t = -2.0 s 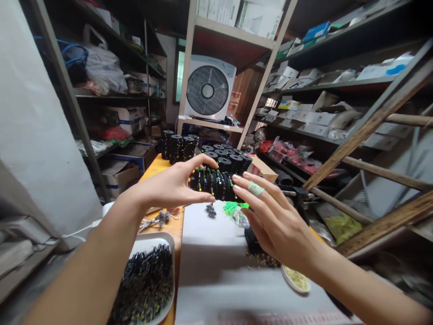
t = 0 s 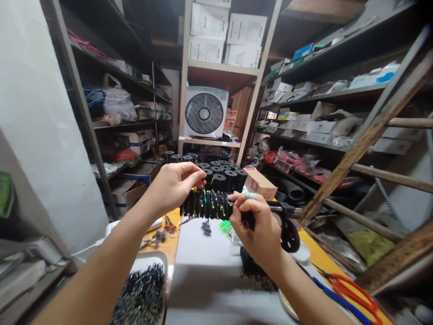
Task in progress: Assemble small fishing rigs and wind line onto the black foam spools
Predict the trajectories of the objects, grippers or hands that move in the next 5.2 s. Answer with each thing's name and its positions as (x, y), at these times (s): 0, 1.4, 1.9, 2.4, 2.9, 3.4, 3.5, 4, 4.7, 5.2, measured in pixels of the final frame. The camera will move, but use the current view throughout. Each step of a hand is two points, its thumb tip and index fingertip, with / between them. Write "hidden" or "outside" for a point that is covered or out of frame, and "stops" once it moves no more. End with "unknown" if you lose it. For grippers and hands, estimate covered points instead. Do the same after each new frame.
stack of black foam spools: (211, 205) (211, 204) (202, 203) (199, 203) (198, 204) (194, 204) (194, 204) (194, 205) (195, 205) (198, 204)
left hand: (209, 173)/(208, 181) (209, 222)/(211, 193) (207, 219)/(207, 197) (206, 217)/(204, 200) (204, 222)/(206, 192) (203, 219)/(204, 197) stops
right hand: (236, 210)/(239, 211) (230, 188)/(234, 185) (213, 201)/(210, 202) (215, 202)/(210, 205) (213, 205)/(211, 210) (209, 208)/(209, 216) (209, 209)/(209, 217) (208, 209)/(209, 218) (210, 215)/(206, 219) (215, 227)/(201, 211)

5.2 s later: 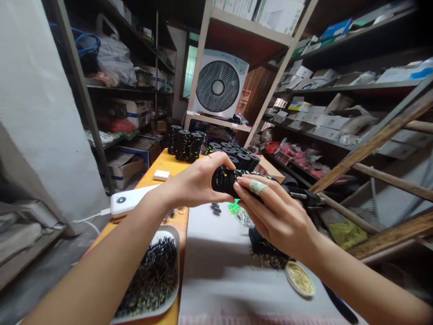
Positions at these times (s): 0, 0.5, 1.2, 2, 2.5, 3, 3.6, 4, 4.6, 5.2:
stack of black foam spools: (228, 181) (236, 182) (247, 181) (249, 177) (248, 180) (250, 180) (250, 178) (249, 180) (248, 182) (246, 181)
small round black nut: hidden (206, 173) (206, 173) (206, 172) (204, 173) (205, 175) (204, 175) (202, 175) (199, 176) (196, 177)
black winder crank handle: hidden hidden hidden (318, 245) (338, 198) (321, 202) (325, 201) (319, 233) (318, 219) (311, 201)
left hand: (234, 198)/(236, 172) (211, 144)/(214, 147) (210, 170)/(205, 168) (205, 172)/(203, 154) (206, 171)/(203, 159) (204, 171)/(207, 158) (209, 161)/(209, 156) unknown
right hand: (245, 207)/(234, 189) (277, 188)/(270, 166) (341, 236)/(344, 214) (313, 251)/(309, 231) (340, 201)/(332, 186) (318, 197)/(306, 199) (333, 205)/(318, 201) (317, 234)/(310, 235) (316, 222)/(311, 225) (311, 209)/(304, 209)

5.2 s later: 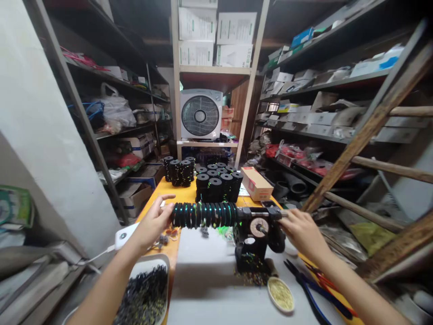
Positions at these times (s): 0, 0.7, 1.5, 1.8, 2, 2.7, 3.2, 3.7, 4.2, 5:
stack of black foam spools: (204, 215) (204, 215) (204, 215) (200, 214) (199, 214) (197, 214) (201, 213) (92, 199) (165, 180) (167, 172)
small round black nut: (169, 215) (178, 251) (191, 299) stops
black winder crank handle: (284, 216) (307, 262) stops
left hand: (176, 202)/(177, 199) (159, 218)/(156, 205) (166, 231)/(167, 217) (169, 225)/(171, 211) (167, 225)/(168, 212) (167, 226)/(169, 212) (168, 230)/(169, 214) (69, 200)/(64, 184) unknown
right hand: (283, 225)/(279, 224) (320, 287)/(319, 267) (246, 237)/(245, 208) (243, 231)/(239, 203) (253, 228)/(249, 205) (203, 230)/(199, 201) (230, 225)/(222, 202) (123, 216)/(123, 192) (164, 186)/(169, 184) (166, 185)/(170, 183)

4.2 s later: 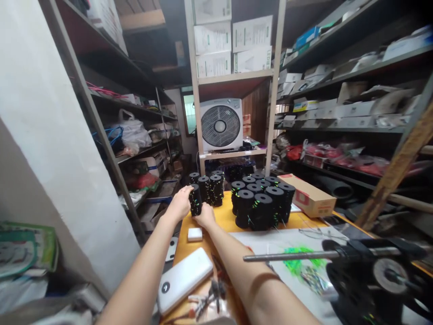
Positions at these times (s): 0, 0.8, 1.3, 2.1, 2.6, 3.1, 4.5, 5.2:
stack of black foam spools: (196, 200) (196, 191) (197, 189) (195, 193) stops
stack of black foam spools: (240, 203) (240, 203) (240, 203) (241, 209) (234, 198) (224, 198) (220, 251) (238, 258)
right hand: (197, 209)/(200, 205) (197, 206)/(200, 204) outside/(186, 314) (296, 167)/(289, 171) (244, 177)/(241, 177) (229, 187)/(222, 187) (193, 250)/(174, 258) (207, 262)/(188, 264)

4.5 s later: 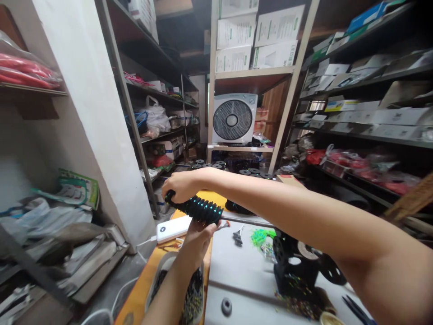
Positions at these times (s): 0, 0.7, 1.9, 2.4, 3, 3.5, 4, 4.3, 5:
stack of black foam spools: (196, 208) (207, 215) (207, 215) (210, 215) (244, 224) (241, 222) (242, 223) (238, 223) (243, 223)
left hand: (216, 223)/(209, 208) (228, 224)/(219, 213) (209, 218)/(211, 212) (212, 216)/(213, 211) (236, 234)/(225, 218) (211, 213)/(209, 213) (212, 212)/(215, 208) (215, 212)/(214, 208) (220, 217)/(220, 208)
right hand: (177, 199)/(166, 202) (184, 208)/(175, 209) (183, 219)/(172, 210) (188, 221)/(177, 210) (218, 232)/(206, 224) (225, 222)/(210, 188) (228, 208)/(222, 202) (216, 225)/(219, 214) (225, 215)/(227, 215)

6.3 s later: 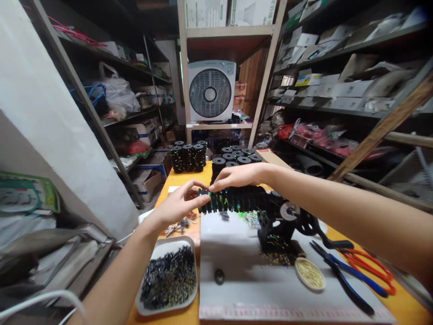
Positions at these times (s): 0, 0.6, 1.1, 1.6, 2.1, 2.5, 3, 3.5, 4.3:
stack of black foam spools: (230, 200) (226, 201) (209, 201) (224, 200) (232, 198) (237, 199) (241, 199) (240, 197) (232, 200)
left hand: (210, 195)/(208, 192) (203, 198)/(207, 189) (203, 198)/(207, 189) (208, 198)/(207, 191) (212, 201)/(211, 189) (213, 203)/(215, 184) (211, 203)/(216, 181) (212, 202)/(218, 182) (212, 183)/(219, 189)
right hand: (212, 190)/(213, 189) (222, 194)/(224, 195) (209, 203)/(213, 206) (223, 206)/(217, 189) (290, 134)/(267, 134) (273, 214)/(252, 183) (275, 223)/(252, 179) (272, 214)/(256, 190) (260, 172)/(244, 165)

